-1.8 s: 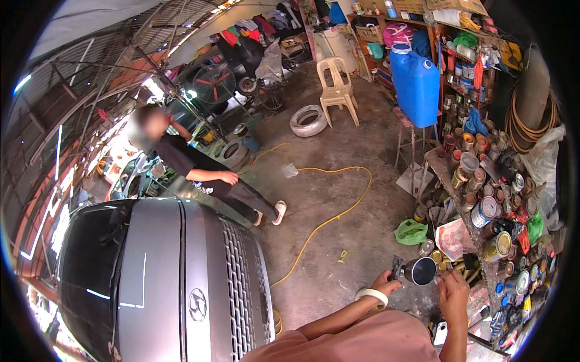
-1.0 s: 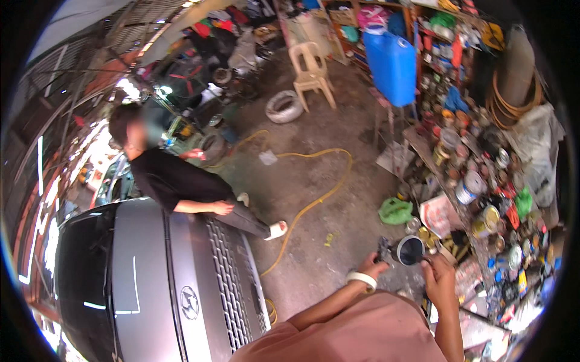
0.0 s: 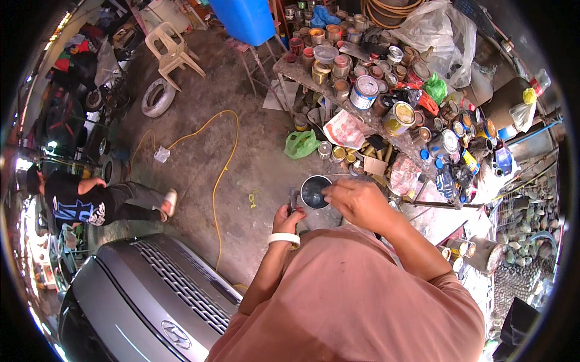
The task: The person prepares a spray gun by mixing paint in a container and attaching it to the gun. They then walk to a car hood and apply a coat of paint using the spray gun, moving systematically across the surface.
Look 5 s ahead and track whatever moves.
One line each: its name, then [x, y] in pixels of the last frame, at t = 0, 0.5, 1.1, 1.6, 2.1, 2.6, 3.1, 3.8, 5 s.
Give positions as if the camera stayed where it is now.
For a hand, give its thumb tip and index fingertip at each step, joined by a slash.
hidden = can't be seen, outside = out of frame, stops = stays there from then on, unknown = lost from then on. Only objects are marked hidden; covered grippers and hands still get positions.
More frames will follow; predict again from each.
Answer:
spray gun with metal paint cup: [310, 193] [320, 196] [317, 196] [323, 195] [322, 194] [322, 195] [317, 195] [305, 188] [280, 190]
flat metal stirring stick: [321, 192] [325, 192] [327, 191] [330, 192] [327, 200] [328, 198] [338, 188] [342, 182] [294, 191]
left hand: [301, 212]/[299, 206] [309, 216]/[307, 211] [306, 214]/[304, 208] [309, 214]/[307, 209] [309, 214]/[307, 208] [309, 213]/[308, 209] [305, 215]/[300, 208] [298, 205]/[287, 197] [266, 206]/[259, 199]
right hand: [332, 201]/[332, 196] [332, 198]/[334, 194] [336, 196]/[339, 192] [340, 195]/[342, 192] [338, 203]/[340, 198] [337, 202]/[339, 198] [348, 196]/[350, 189] [354, 197]/[353, 186] [300, 204]/[302, 191]

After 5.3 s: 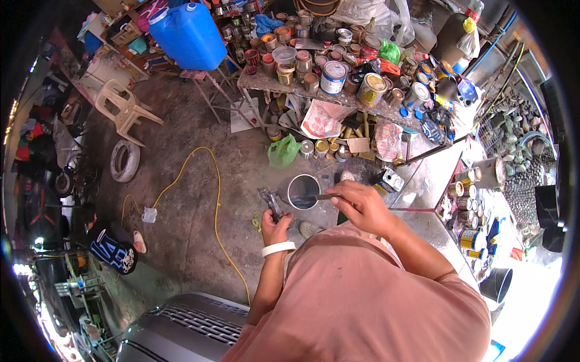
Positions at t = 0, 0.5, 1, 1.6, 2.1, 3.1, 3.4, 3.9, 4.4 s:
spray gun with metal paint cup: [296, 194] [288, 194] [284, 191] [294, 193] [299, 193] [307, 192] stops
flat metal stirring stick: [319, 197] [312, 198] [315, 188] [311, 175] [313, 180] [327, 178] stops
left hand: [290, 214]/[280, 210] [281, 215]/[273, 212] [279, 209]/[270, 207] [290, 211]/[286, 209] [292, 211]/[287, 207] [299, 210]/[294, 206] stops
right hand: [336, 202]/[330, 190] [324, 205]/[319, 193] [322, 195]/[318, 185] [322, 185]/[320, 178] [326, 187]/[321, 179] [336, 187]/[334, 180] stops

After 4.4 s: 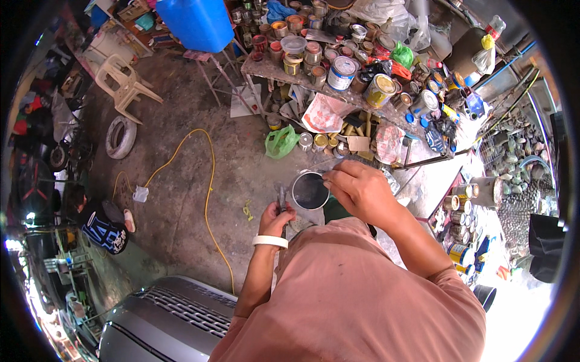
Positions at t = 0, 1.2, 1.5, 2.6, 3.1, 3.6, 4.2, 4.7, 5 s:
spray gun with metal paint cup: [304, 192] [301, 191] [307, 189] [301, 190] [303, 190] [304, 186] [294, 166] [318, 127] [338, 110]
flat metal stirring stick: [323, 181] [318, 198] [314, 195] [319, 195] [319, 195] [334, 176] [332, 151] [368, 95] [382, 72]
left hand: [292, 211]/[289, 206] [292, 210]/[287, 205] [294, 209]/[290, 205] [290, 208]/[287, 204] [292, 208]/[288, 203] [293, 205]/[283, 201] [287, 185]/[274, 183] [316, 146]/[310, 145] [338, 127]/[332, 128]
right hand: [332, 194]/[332, 186] [331, 204]/[325, 197] [335, 203]/[328, 196] [332, 200]/[327, 192] [335, 200]/[329, 192] [346, 184]/[346, 175] [349, 160]/[345, 149] [389, 105]/[387, 97] [403, 81]/[400, 72]

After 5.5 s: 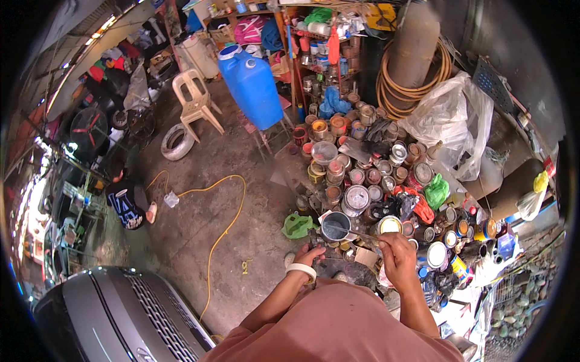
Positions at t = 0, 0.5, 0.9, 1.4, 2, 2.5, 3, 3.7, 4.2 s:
spray gun with metal paint cup: [332, 230] [325, 227] [326, 235] [334, 245] [334, 246] [355, 255] [375, 294] [352, 355] outside
flat metal stirring stick: [361, 234] [372, 232] [365, 238] [434, 241] [439, 244] [434, 239] [434, 239] [434, 239] hidden
left hand: [323, 248]/[318, 246] [318, 248]/[315, 244] [320, 252]/[317, 247] [325, 261]/[322, 256] [328, 262]/[326, 257] [345, 267]/[348, 260] [364, 296]/[372, 291] [340, 356]/[348, 350] outside
right hand: [381, 245]/[382, 239] [384, 244]/[387, 238] [390, 249]/[387, 246] [435, 265]/[439, 263] [439, 269]/[442, 272] [361, 314]/[356, 316] [309, 352]/[304, 353] outside outside

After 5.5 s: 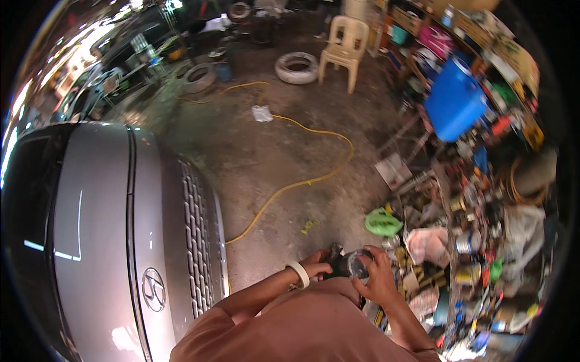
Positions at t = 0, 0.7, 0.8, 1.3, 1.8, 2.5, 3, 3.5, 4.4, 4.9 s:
spray gun with metal paint cup: [340, 262] [262, 105] [238, 93] [191, 58] [164, 52] [123, 79] [103, 98] [84, 125] [65, 153] [55, 159]
round translucent cup lid: [360, 264] [258, 77] [232, 66] [191, 47] [161, 44] [117, 68] [96, 87] [77, 116] [63, 150] [53, 155]
left hand: [331, 270]/[330, 253] [265, 120]/[257, 123] [243, 108]/[236, 113] [191, 74]/[195, 85] [176, 108]/[180, 118] [128, 81]/[125, 89] [106, 102]/[106, 108] [88, 128]/[87, 134] [64, 153]/[64, 156] [55, 159]/[55, 160]
right hand: [355, 278]/[360, 260] [262, 94]/[258, 85] [239, 83]/[231, 72] [196, 57]/[193, 48] [168, 51]/[163, 46] [123, 74]/[118, 72] [100, 91]/[97, 93] [82, 117]/[79, 119] [61, 139]/[62, 139] [65, 157]/[67, 157]

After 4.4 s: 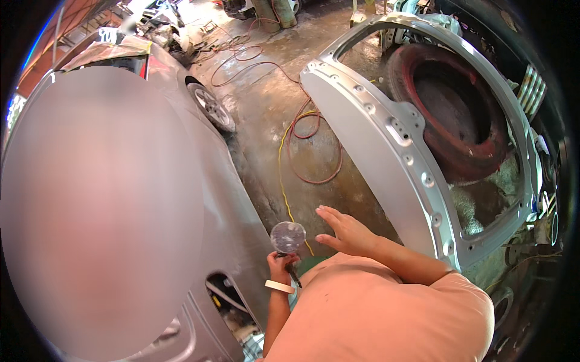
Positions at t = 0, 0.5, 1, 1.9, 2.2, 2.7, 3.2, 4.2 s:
spray gun with metal paint cup: [287, 247] [221, 137] [213, 76] [276, 18] [295, 0] outside [330, 0] outside
round translucent cup lid: [288, 236] [221, 130] [213, 72] [279, 17] outside outside [332, 1] outside
red air hose: [304, 122] [304, 122] [304, 122] [304, 122] [304, 122] [304, 122] [304, 122] outside
left hand: [287, 257]/[279, 252] [219, 146]/[219, 143] [211, 81]/[213, 81] [267, 21]/[268, 24] [288, 2]/[288, 4] outside outside/[325, 0] outside
right hand: [319, 241]/[319, 212] [267, 152]/[273, 147] [265, 115]/[272, 116] [322, 73]/[325, 74] [324, 47]/[324, 49] [363, 29]/[365, 31] [376, 21]/[380, 26] outside

